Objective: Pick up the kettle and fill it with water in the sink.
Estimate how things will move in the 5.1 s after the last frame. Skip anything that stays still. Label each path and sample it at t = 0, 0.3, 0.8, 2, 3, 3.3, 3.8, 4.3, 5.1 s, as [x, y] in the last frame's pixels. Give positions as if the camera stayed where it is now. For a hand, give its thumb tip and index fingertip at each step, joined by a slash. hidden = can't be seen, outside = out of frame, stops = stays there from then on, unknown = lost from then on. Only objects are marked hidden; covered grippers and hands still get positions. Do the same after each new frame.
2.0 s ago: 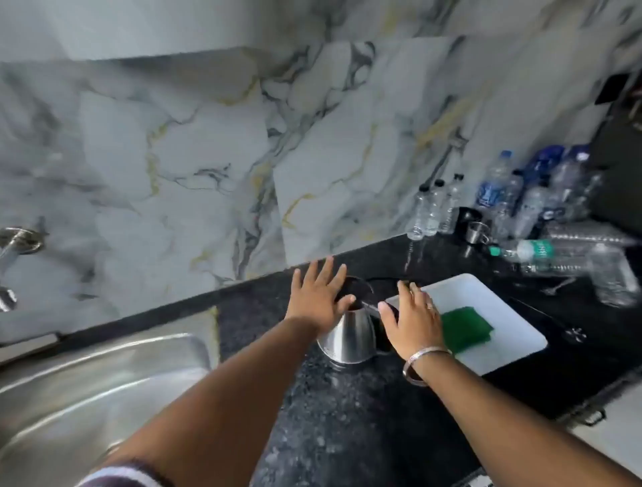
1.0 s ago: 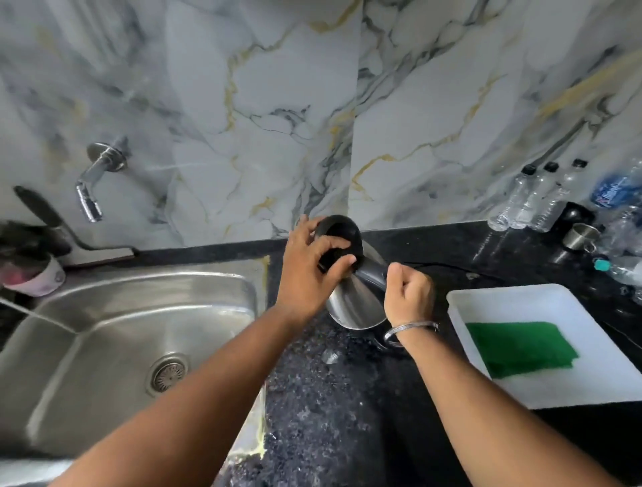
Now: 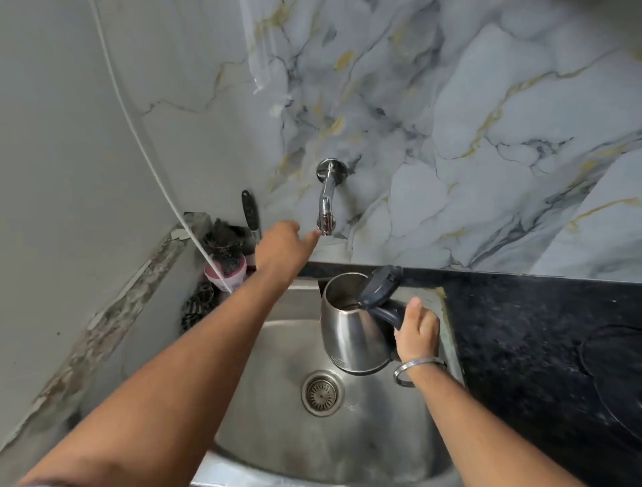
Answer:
steel electric kettle with black lid and handle: [355, 326] [351, 309] [335, 309] [342, 317] stops
left hand: [317, 230]/[299, 250] [337, 217]/[321, 228] [328, 228]/[333, 230] [310, 297]/[324, 312] [304, 293]/[326, 299] [304, 297]/[325, 302] [307, 302]/[330, 305] [303, 305]/[325, 308] [298, 302]/[326, 304]
right hand: [414, 295]/[405, 324] [401, 282]/[392, 311] [389, 278]/[377, 308] [390, 280]/[379, 312] [380, 278]/[378, 308] [386, 271]/[368, 301] [393, 275]/[377, 313] [394, 276]/[373, 310] [390, 271]/[369, 302]

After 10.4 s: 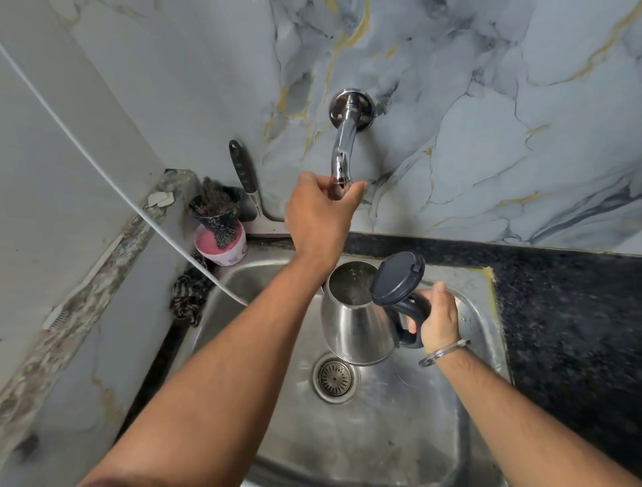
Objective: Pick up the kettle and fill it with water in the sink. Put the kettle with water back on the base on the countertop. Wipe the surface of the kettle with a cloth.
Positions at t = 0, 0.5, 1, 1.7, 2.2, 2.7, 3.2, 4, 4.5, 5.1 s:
steel electric kettle with black lid and handle: [358, 315] [380, 365] [442, 473] outside outside outside outside outside outside outside
left hand: [364, 177]/[337, 188] [488, 320]/[465, 255] [407, 353]/[424, 358] outside outside outside outside outside outside outside
right hand: [437, 279]/[406, 317] [483, 313]/[433, 337] outside outside outside outside outside outside outside outside

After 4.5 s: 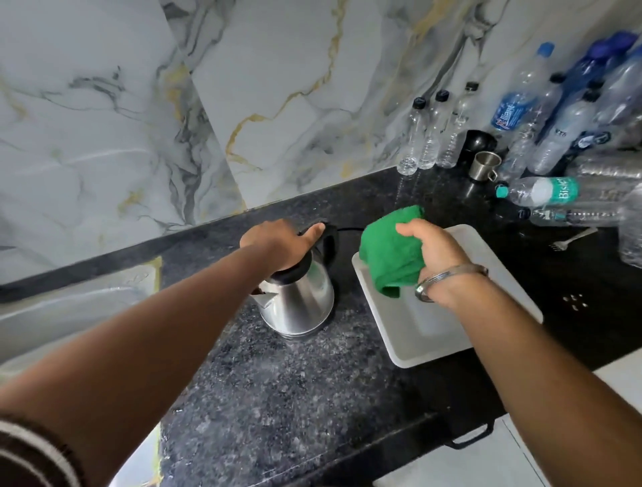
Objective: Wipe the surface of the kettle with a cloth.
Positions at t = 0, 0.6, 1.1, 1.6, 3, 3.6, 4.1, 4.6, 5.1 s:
steel electric kettle with black lid and handle: [294, 291] [284, 287] [292, 291] [294, 288] [282, 284] [277, 282] [272, 280] [278, 282] [257, 284]
green cloth: [391, 251] [322, 271] [342, 284] [339, 272] [325, 263] [331, 302] [312, 260] [328, 288] [300, 261]
left hand: [326, 226]/[287, 250] [302, 220]/[296, 245] [320, 223]/[307, 247] [306, 219]/[286, 236] [275, 233]/[273, 195] [276, 249]/[260, 206] [267, 254]/[255, 213] [268, 252]/[245, 218] [272, 234]/[262, 207]
right hand: [395, 231]/[388, 230] [296, 304]/[324, 270] [343, 294]/[339, 279] [338, 297]/[343, 274] [320, 260]/[318, 266] [310, 320]/[312, 315] [302, 265]/[309, 245] [318, 300]/[316, 312] [258, 295]/[281, 255]

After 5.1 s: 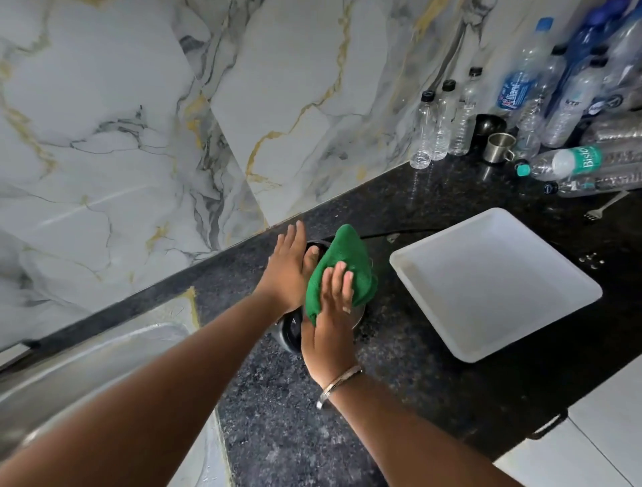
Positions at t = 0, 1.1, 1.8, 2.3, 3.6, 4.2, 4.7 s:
steel electric kettle with black lid and handle: [306, 299] [328, 288] [323, 285] [324, 291] [319, 284] stops
green cloth: [343, 269] [355, 258] [349, 318] [369, 296] [309, 221] [372, 281] [467, 285]
left hand: [314, 246]/[297, 221] [310, 245]/[293, 220] [304, 244]/[298, 222] [319, 246]/[310, 225] [318, 287]/[249, 233] [329, 309]/[267, 223] [433, 303]/[435, 290]
right hand: [314, 310]/[331, 265] [357, 258]/[351, 266] [309, 365]/[318, 337] [365, 300]/[366, 285] [305, 203]/[311, 210] [377, 270]/[369, 266] [501, 242]/[490, 242]

